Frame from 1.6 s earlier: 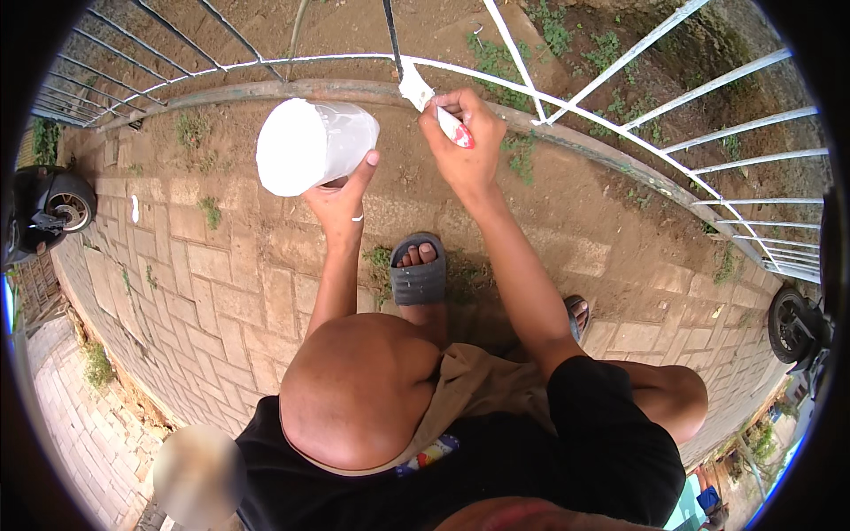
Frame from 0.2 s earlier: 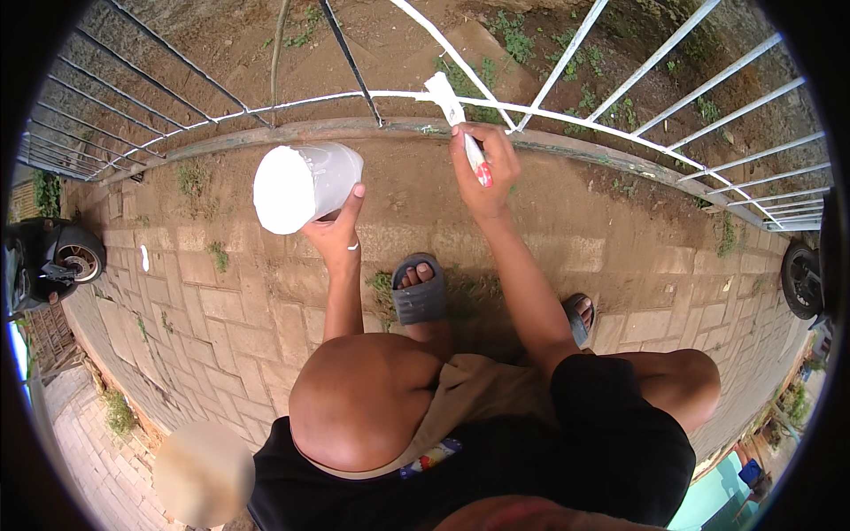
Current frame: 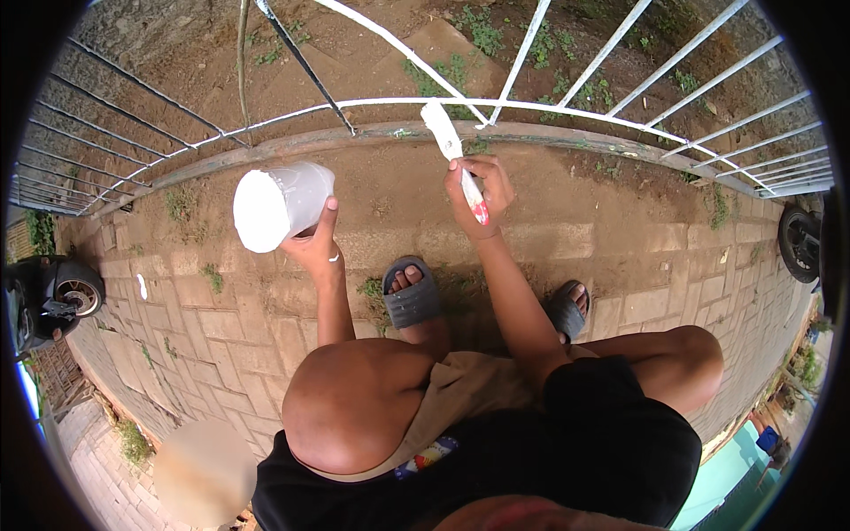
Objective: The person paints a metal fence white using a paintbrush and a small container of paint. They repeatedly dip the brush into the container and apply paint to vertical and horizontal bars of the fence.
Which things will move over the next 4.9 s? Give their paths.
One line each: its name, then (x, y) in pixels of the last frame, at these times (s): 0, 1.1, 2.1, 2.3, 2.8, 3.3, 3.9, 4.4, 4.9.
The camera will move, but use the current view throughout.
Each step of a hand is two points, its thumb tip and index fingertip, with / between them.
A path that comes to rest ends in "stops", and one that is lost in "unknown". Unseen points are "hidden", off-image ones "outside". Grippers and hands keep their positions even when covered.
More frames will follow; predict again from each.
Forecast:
small plastic cup of white paint: (282, 206) (290, 186) (206, 93) outside (272, 105) (288, 166) (418, 149) (564, 192) (552, 199)
paintbrush with red-tipped handle: (456, 159) (588, 137) hidden hidden hidden hidden hidden (748, 237) (670, 259)
left hand: (332, 198)/(279, 191) (348, 187)/(293, 176) (331, 171)/(232, 65) (421, 170)/outside (425, 185)/(263, 76) (433, 253)/(314, 141) (518, 234)/(423, 129) (541, 245)/(506, 130) (540, 252)/(511, 144)
right hand: (457, 162)/(470, 160) (583, 139)/(597, 145) unknown

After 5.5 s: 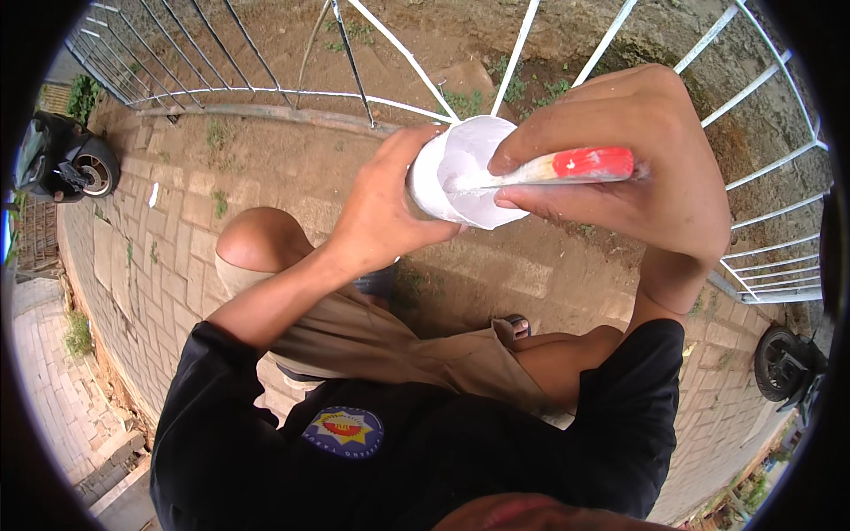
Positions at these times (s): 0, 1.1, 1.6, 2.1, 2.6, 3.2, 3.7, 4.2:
small plastic cup of white paint: (467, 173) (471, 173) (469, 170) (469, 167) (455, 147) (443, 143) (429, 122) (450, 124)
paintbrush with red-tipped handle: (538, 173) (543, 167) (532, 159) (559, 141) (585, 112) (576, 84) (589, 32) (634, 50)
left hand: (458, 223)/(445, 133) (457, 227)/(441, 133) (459, 230)/(441, 134) (455, 230)/(440, 136) (464, 227)/(439, 135) (457, 217)/(432, 129) (457, 192)/(428, 112) (476, 194)/(445, 109)
right hand: (530, 198)/(522, 158) (525, 194)/(523, 151) (514, 185)/(515, 141) (527, 176)/(531, 130) (543, 132)/(551, 91) (543, 104)/(548, 76) (580, 36)/(589, 33) (628, 41)/(639, 45)

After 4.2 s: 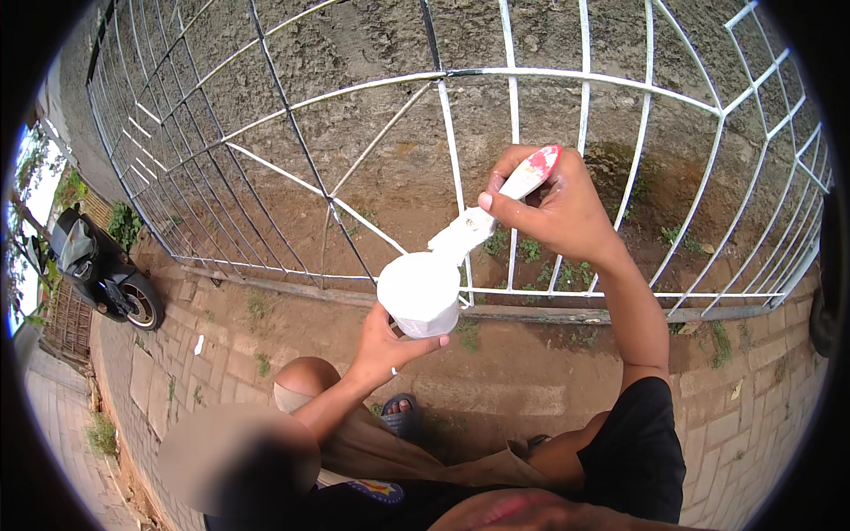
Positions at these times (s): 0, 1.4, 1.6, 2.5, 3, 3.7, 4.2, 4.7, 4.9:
small plastic cup of white paint: (420, 295) (366, 225) (369, 194) (382, 213) (382, 208) (376, 206) (385, 207) stops
paintbrush with red-tipped handle: (494, 206) (491, 143) (555, 90) (503, 128) (473, 134) (550, 129) (570, 104) (554, 71) (493, 144)
left hand: (446, 340)/(417, 284) (400, 255)/(360, 217) (406, 225)/(365, 194) (407, 242)/(382, 209) (407, 237)/(382, 206) (403, 234)/(376, 205) (410, 236)/(382, 205) stops
right hand: (485, 204)/(498, 199) (496, 137)/(513, 137) (564, 97)/(584, 98) (501, 135)/(511, 139) (481, 141)/(492, 144) (537, 130)/(553, 140) (556, 109)/(576, 117) (538, 81)/(554, 85) (494, 139)/(512, 142)

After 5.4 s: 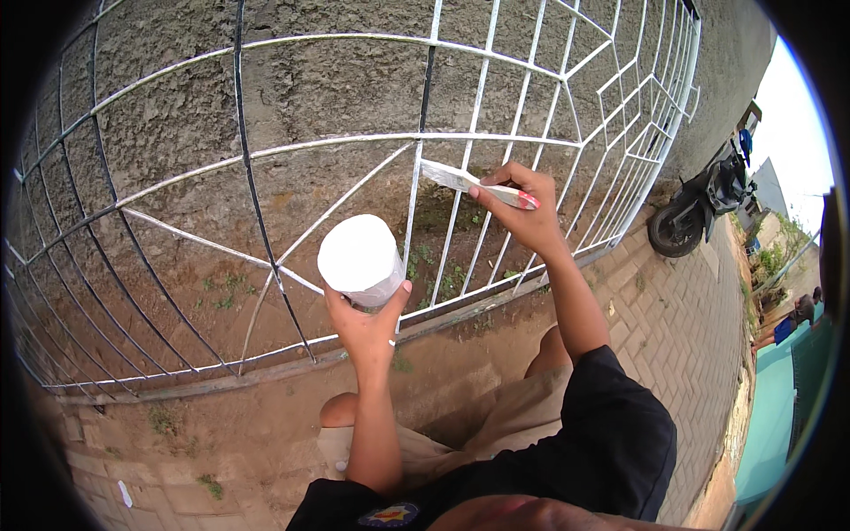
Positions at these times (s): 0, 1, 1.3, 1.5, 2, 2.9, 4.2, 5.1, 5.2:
paintbrush with red-tipped handle: (478, 186) (501, 77) (469, 121) (498, 81) (476, 85) (466, 85) (453, 141) (483, 123) (484, 119)
right hand: (481, 184)/(491, 180) (490, 89)/(503, 87) (466, 125)/(479, 119) (490, 86)/(502, 90) (478, 84)/(488, 89) (469, 95)/(472, 90) (453, 146)/(464, 145) (487, 126)/(497, 122) (489, 123)/(499, 121)

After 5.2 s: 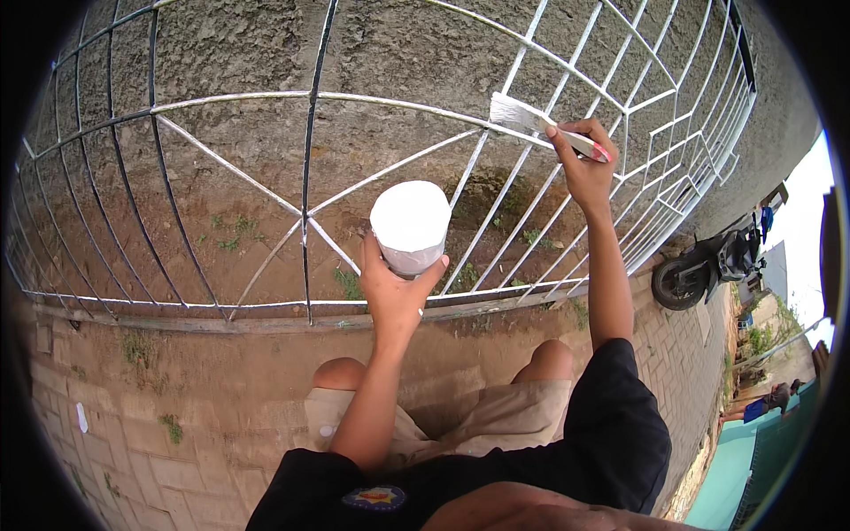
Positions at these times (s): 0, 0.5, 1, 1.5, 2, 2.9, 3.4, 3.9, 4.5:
paintbrush with red-tipped handle: (549, 127) (542, 127) (534, 96) (565, 79) (554, 92) (544, 131) (541, 145) (552, 112) (581, 82)
right hand: (553, 133)/(562, 133) (550, 129)/(560, 131) (528, 95)/(548, 99) (551, 78)/(567, 84) (547, 93)/(561, 100) (546, 130)/(559, 137) (541, 149)/(548, 145) (548, 114)/(554, 114) (581, 84)/(587, 87)

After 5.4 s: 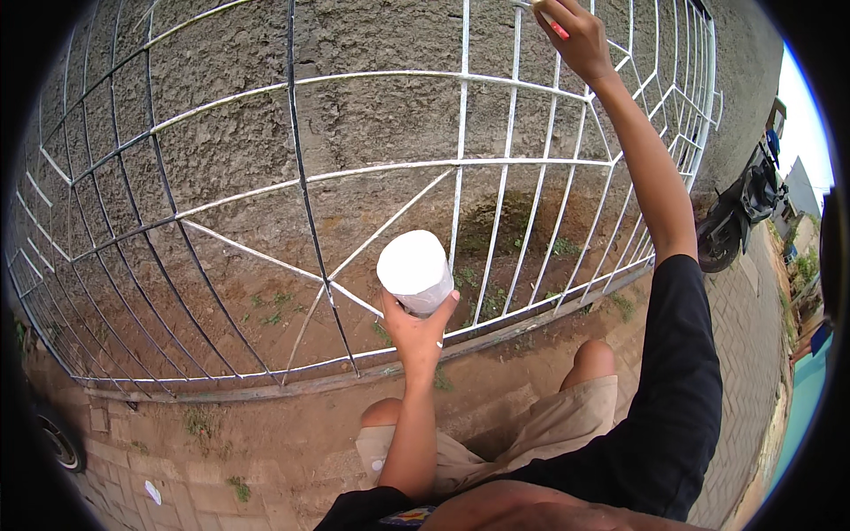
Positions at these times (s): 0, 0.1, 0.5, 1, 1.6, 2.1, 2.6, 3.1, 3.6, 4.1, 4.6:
paintbrush with red-tipped handle: (545, 16) (560, 19) (530, 25) (487, 10) (583, 11) (562, 8) (542, 7) outside outside (541, 208) (496, 311)
left hand: (453, 294)/(404, 273) (449, 292)/(401, 271) (448, 293)/(400, 273) (448, 293)/(401, 272) (451, 291)/(404, 272) (446, 294)/(398, 273) (451, 292)/(404, 271) (448, 292)/(401, 272) (451, 293)/(405, 274) (464, 300)/(414, 277) (473, 290)/(420, 275)
right hand: (537, 13)/(539, 9) (542, 16)/(547, 14) (523, 35)/(529, 32) (498, 33)/(499, 29) (565, 17)/(566, 15) (545, 25)/(550, 22) (530, 21)/(536, 18) outside outside (538, 209)/(547, 212) (495, 314)/(499, 311)

